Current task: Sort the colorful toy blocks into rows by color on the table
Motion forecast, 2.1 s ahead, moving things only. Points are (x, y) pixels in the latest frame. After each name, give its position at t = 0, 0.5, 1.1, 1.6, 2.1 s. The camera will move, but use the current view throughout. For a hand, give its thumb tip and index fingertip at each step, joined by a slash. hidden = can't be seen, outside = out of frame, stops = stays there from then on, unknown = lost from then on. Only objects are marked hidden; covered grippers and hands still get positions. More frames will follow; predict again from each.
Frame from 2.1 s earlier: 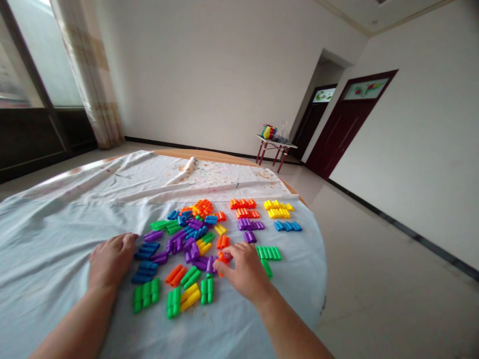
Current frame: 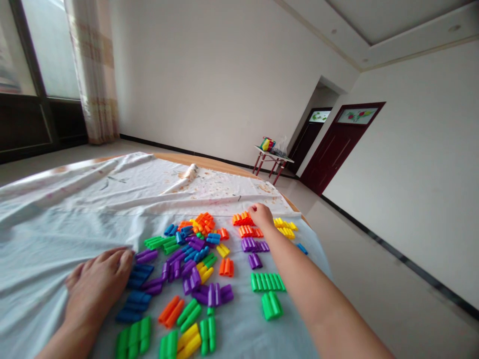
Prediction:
orange toy block: (171, 311) (171, 311) (171, 310) (186, 295) (203, 295)
right hand: (250, 207)/(251, 211) (206, 283)/(203, 281) (161, 326)/(173, 308) (190, 303)/(187, 294) (208, 304)/(206, 294)

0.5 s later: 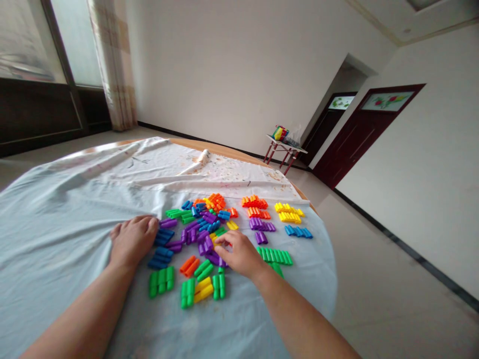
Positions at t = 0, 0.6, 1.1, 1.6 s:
orange toy block: (189, 266) (188, 266) (200, 255) (214, 257)
right hand: (217, 248)/(214, 246) (180, 274)/(189, 264) (203, 261)/(201, 254) (218, 263)/(217, 256)

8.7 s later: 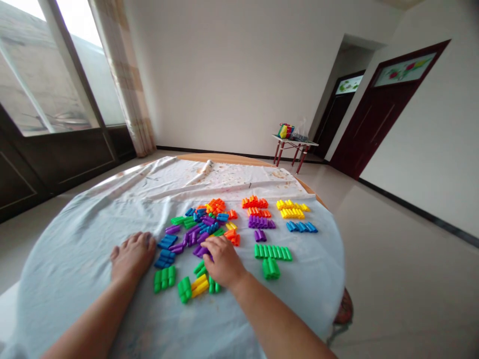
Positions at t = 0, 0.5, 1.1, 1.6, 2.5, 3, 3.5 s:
purple toy block: (205, 251) (204, 250) (222, 253) (225, 255) (276, 234) (273, 235) (269, 235)
right hand: (206, 257)/(200, 248) (206, 248)/(204, 249) (212, 253)/(217, 241) (225, 256)/(215, 243) (282, 241)/(269, 227) (280, 240)/(275, 233) (273, 233)/(269, 224)

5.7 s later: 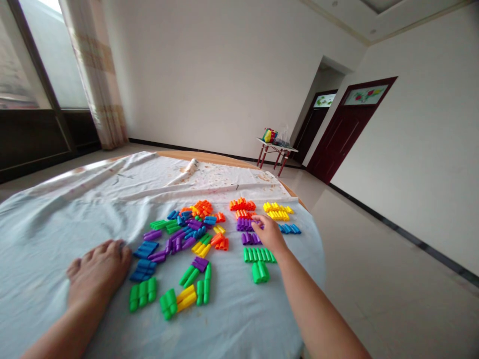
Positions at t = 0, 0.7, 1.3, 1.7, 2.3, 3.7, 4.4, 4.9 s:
orange toy block: (218, 239) (218, 239) (218, 239) (218, 239) (218, 239) (213, 264) (257, 212) (251, 213)
purple toy block: (200, 264) (200, 265) (204, 254) (247, 219) (238, 225) (242, 223) stops
right hand: (252, 225)/(250, 219) (201, 274)/(197, 264) (205, 263)/(206, 251) (244, 220)/(245, 219) (230, 229)/(230, 224) (215, 270)/(210, 264) (259, 216)/(255, 210) (254, 217)/(250, 213)

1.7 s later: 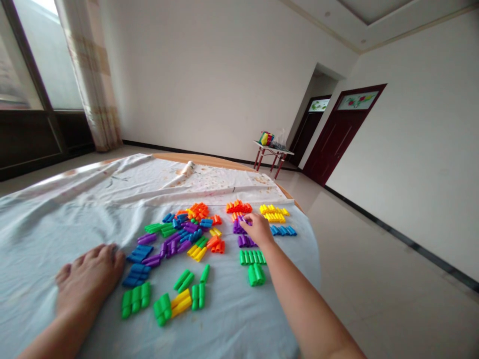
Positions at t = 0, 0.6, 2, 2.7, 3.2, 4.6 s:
orange toy block: (213, 242) (213, 242) (209, 267) (254, 214) (248, 215) (246, 216)
orange toy block: (219, 247) (219, 247) (219, 247) (219, 247) (219, 247) (226, 230)
purple toy block: (244, 221) (235, 227) (239, 225) stops
right hand: (241, 222)/(242, 221) (227, 231)/(227, 226) (212, 272)/(206, 267) (255, 218)/(252, 212) (251, 219)/(247, 215) (229, 235)/(222, 224)

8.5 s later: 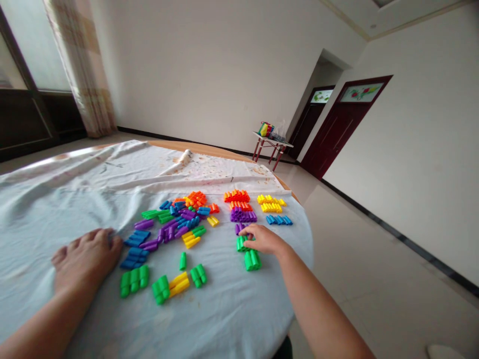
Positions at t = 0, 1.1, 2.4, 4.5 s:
green toy block: (198, 275) (203, 283) (261, 242) (257, 241)
yellow toy block: (178, 284) (178, 284) (178, 284) (257, 213)
right hand: (247, 245)/(239, 236) (204, 293)/(194, 278) (259, 248)/(255, 238) (259, 220)/(258, 210)

